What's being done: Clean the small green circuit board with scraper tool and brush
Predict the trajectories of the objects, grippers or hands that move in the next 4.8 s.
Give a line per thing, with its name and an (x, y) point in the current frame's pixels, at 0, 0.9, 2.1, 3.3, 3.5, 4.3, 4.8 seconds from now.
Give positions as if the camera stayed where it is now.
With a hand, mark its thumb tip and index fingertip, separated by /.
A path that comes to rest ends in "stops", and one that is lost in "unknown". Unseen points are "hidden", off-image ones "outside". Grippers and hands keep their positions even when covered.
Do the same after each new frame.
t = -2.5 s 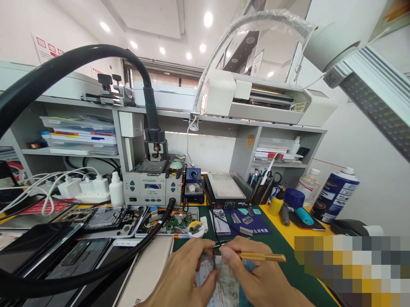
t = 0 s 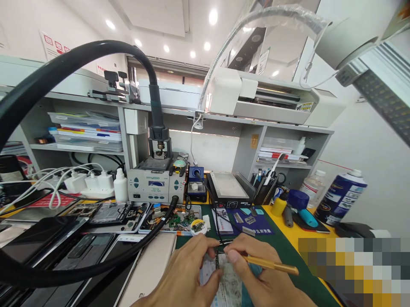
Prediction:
gold-handled scraper knife: (259, 261) (259, 265) (259, 273) (258, 255) (258, 255) (257, 255) (256, 248)
right hand: (233, 251)/(224, 260) (234, 254)/(225, 259) (232, 261)/(223, 263) (233, 249)/(226, 259) (232, 247)/(228, 261) (232, 248)/(230, 266) (231, 244)/(229, 260)

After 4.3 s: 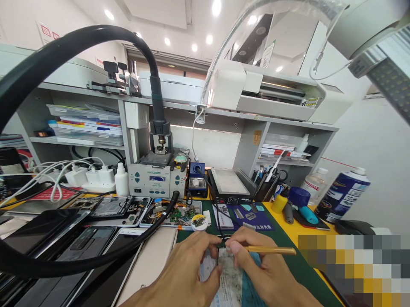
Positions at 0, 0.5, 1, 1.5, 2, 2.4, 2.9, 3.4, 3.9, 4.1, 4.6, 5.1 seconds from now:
gold-handled scraper knife: (259, 250) (258, 243) (258, 240) (259, 250) (262, 269) (260, 276) (261, 257) (260, 255) (260, 247) (257, 240) (259, 245) (255, 238)
right hand: (234, 243)/(231, 260) (233, 239)/(230, 254) (234, 236)/(231, 252) (234, 245)/(232, 262) (236, 257)/(225, 258) (234, 262)/(223, 258) (233, 249)/(224, 253) (233, 248)/(224, 254) (233, 241)/(229, 257) (235, 237)/(230, 252) (236, 241)/(230, 253) (231, 234)/(230, 248)

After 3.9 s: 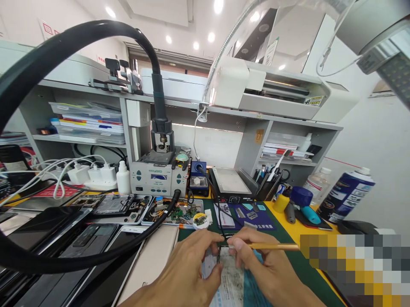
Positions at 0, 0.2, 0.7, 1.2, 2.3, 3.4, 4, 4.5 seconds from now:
gold-handled scraper knife: (262, 246) (259, 240) (261, 244) (257, 238) (255, 235) (254, 238) (254, 240) (251, 244)
left hand: (215, 266)/(225, 243) (214, 267)/(225, 244) (217, 266)/(222, 245) (219, 268)/(220, 247) (216, 267)/(220, 246) (214, 263)/(221, 242) (209, 266)/(235, 260) (210, 262)/(225, 267)
right hand: (235, 241)/(231, 256) (237, 236)/(232, 251) (238, 240)/(232, 252) (233, 233)/(232, 247) (233, 231)/(233, 246) (230, 236)/(230, 248) (232, 236)/(232, 251) (231, 240)/(232, 256)

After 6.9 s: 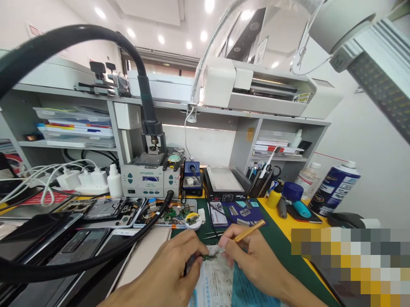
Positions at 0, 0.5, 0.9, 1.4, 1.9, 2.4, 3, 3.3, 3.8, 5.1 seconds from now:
gold-handled scraper knife: (240, 238) (241, 241) (240, 240) (240, 240) (240, 239) (243, 237) (241, 243) (242, 242) (241, 243) (237, 246)
small green circuit board: (209, 258) (210, 258) (211, 259) (211, 258) (211, 260) (212, 262) (215, 267) (216, 267) (212, 269) (213, 269)
left hand: (201, 260)/(208, 264) (199, 261)/(212, 264) (200, 263)/(208, 263) (201, 260)/(210, 262) (202, 262)/(209, 265) (203, 266)/(214, 269) (205, 273)/(214, 276) (205, 273)/(214, 277) (203, 278)/(211, 270) (205, 271)/(210, 272)
right hand: (220, 238)/(224, 254) (220, 242)/(222, 256) (220, 239)/(223, 255) (220, 239)/(224, 255) (222, 239)/(225, 253) (227, 236)/(228, 249) (222, 244)/(228, 260) (222, 244)/(229, 259) (222, 243)/(228, 260) (220, 248)/(222, 263)

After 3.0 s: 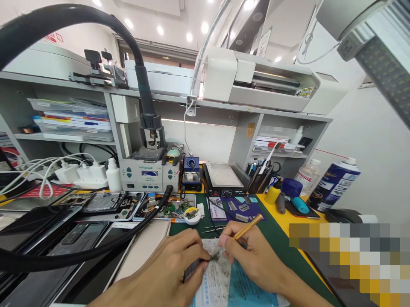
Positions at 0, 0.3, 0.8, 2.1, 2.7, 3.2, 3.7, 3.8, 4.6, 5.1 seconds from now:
gold-handled scraper knife: (238, 235) (239, 234) (239, 235) (235, 238) (239, 240) (246, 251) (248, 250) (248, 252) (249, 248) (248, 252)
right hand: (219, 236)/(226, 251) (220, 236)/(226, 250) (219, 235)/(226, 251) (218, 240)/(219, 254) (216, 240)/(217, 256) (216, 238)/(220, 263) stops

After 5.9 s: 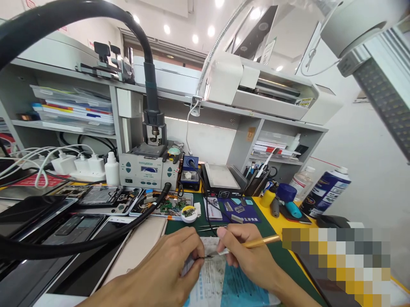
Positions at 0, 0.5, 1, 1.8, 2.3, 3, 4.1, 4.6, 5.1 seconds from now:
gold-handled scraper knife: (245, 246) (244, 246) (243, 247) (233, 229) (233, 229) (234, 231) (232, 232) (238, 236) (231, 230)
right hand: (217, 227)/(218, 256) (215, 231)/(219, 260) (213, 235)/(216, 262) (217, 233)/(220, 247) (215, 233)/(219, 248) (215, 236)/(218, 250) (211, 239)/(217, 254) (219, 225)/(222, 249) (213, 235)/(214, 243)

